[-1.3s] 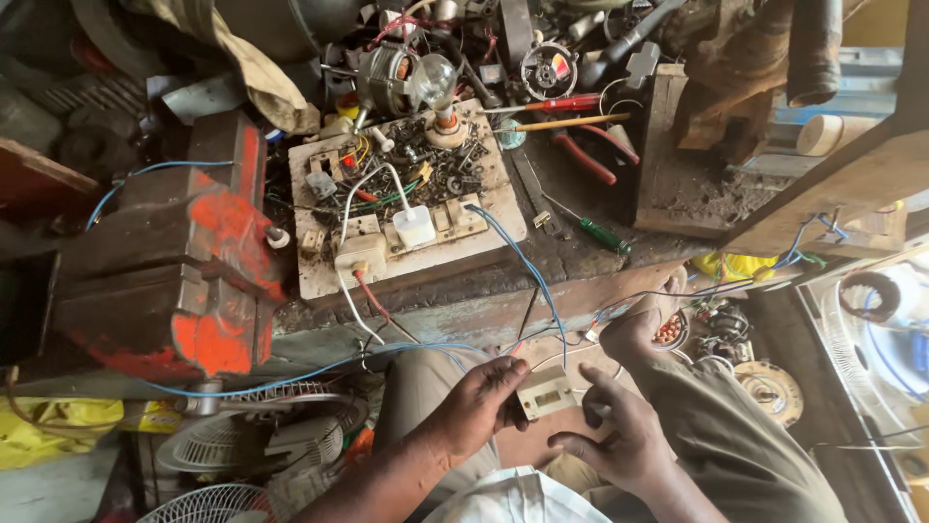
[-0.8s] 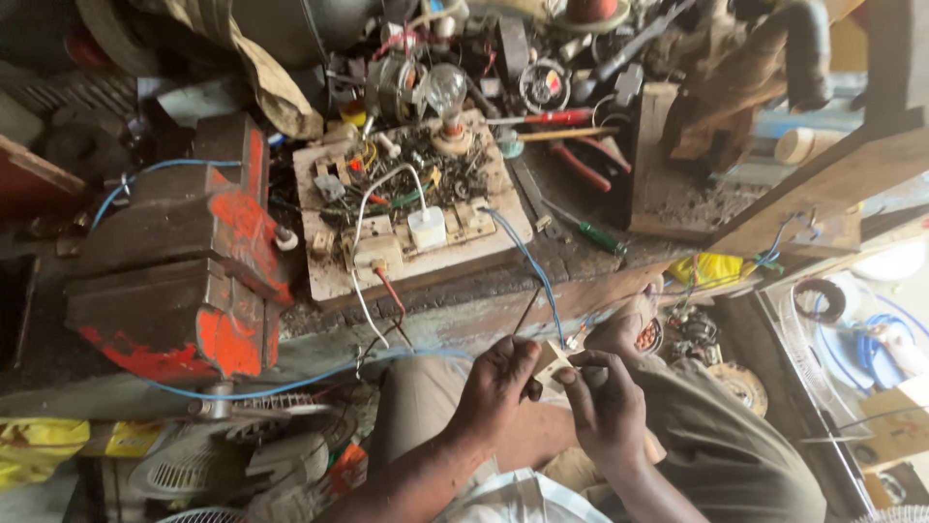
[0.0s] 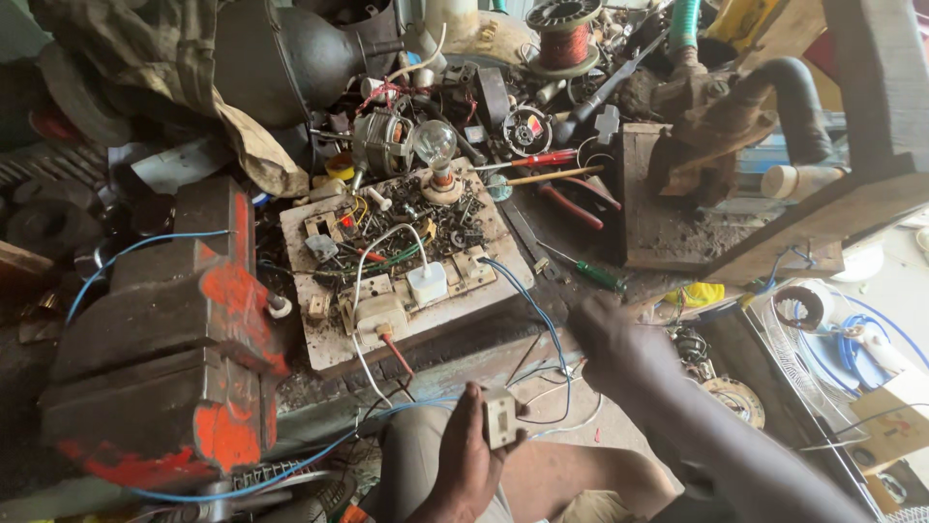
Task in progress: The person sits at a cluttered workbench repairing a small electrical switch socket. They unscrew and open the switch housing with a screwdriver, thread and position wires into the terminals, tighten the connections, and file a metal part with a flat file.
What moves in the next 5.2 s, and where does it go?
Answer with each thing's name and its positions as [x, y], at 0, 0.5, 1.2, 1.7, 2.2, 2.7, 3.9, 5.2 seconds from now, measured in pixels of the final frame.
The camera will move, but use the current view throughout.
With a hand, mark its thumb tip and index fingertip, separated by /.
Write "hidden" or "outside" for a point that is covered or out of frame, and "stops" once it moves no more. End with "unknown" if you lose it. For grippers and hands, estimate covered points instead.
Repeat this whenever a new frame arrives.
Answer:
cream plastic switch socket: [499, 417] [498, 432] [500, 446] [502, 445] [485, 436] [489, 450] [471, 458] [478, 458]
flat metal file blade with a hole: hidden hidden [595, 158] [598, 163] [641, 411] [618, 455] [578, 468] [603, 461]
left hand: [467, 391]/[494, 395] [474, 385]/[507, 400] [469, 407]/[498, 419] [470, 411]/[502, 419] [447, 403]/[490, 410] [442, 422]/[495, 429] [436, 438]/[480, 441] [435, 431]/[482, 435]
right hand: [593, 350]/[582, 325] [554, 162]/[559, 131] [518, 223]/[520, 207] [516, 207]/[526, 190] [660, 401]/[647, 350] [555, 470]/[551, 459] [502, 470]/[509, 454] [521, 461]/[524, 459]

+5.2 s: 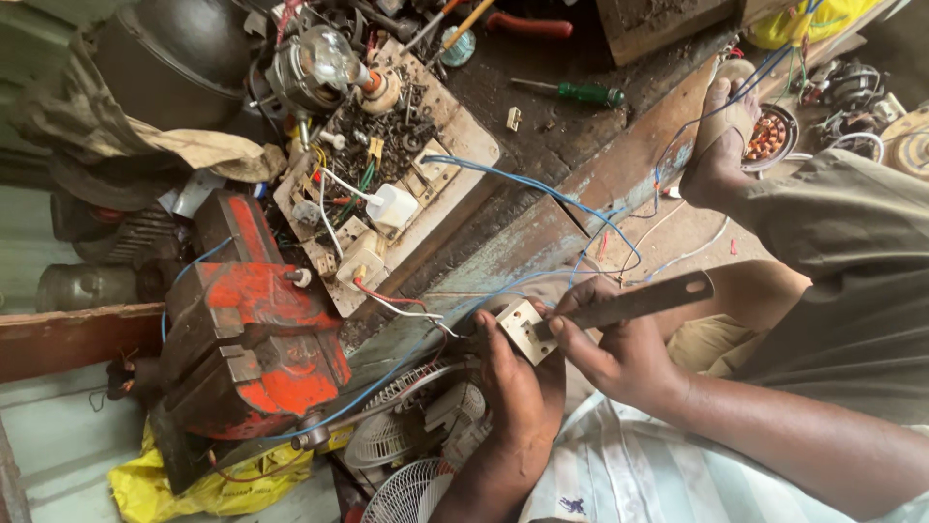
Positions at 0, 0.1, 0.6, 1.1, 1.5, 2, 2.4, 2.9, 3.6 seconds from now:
left hand: [475, 320]/[526, 308] [476, 320]/[524, 307] [482, 325]/[529, 313] [480, 325]/[530, 315] [481, 322]/[523, 308] [486, 321]/[531, 307] [485, 324]/[526, 312] [486, 328]/[528, 314] [546, 331]/[536, 314]

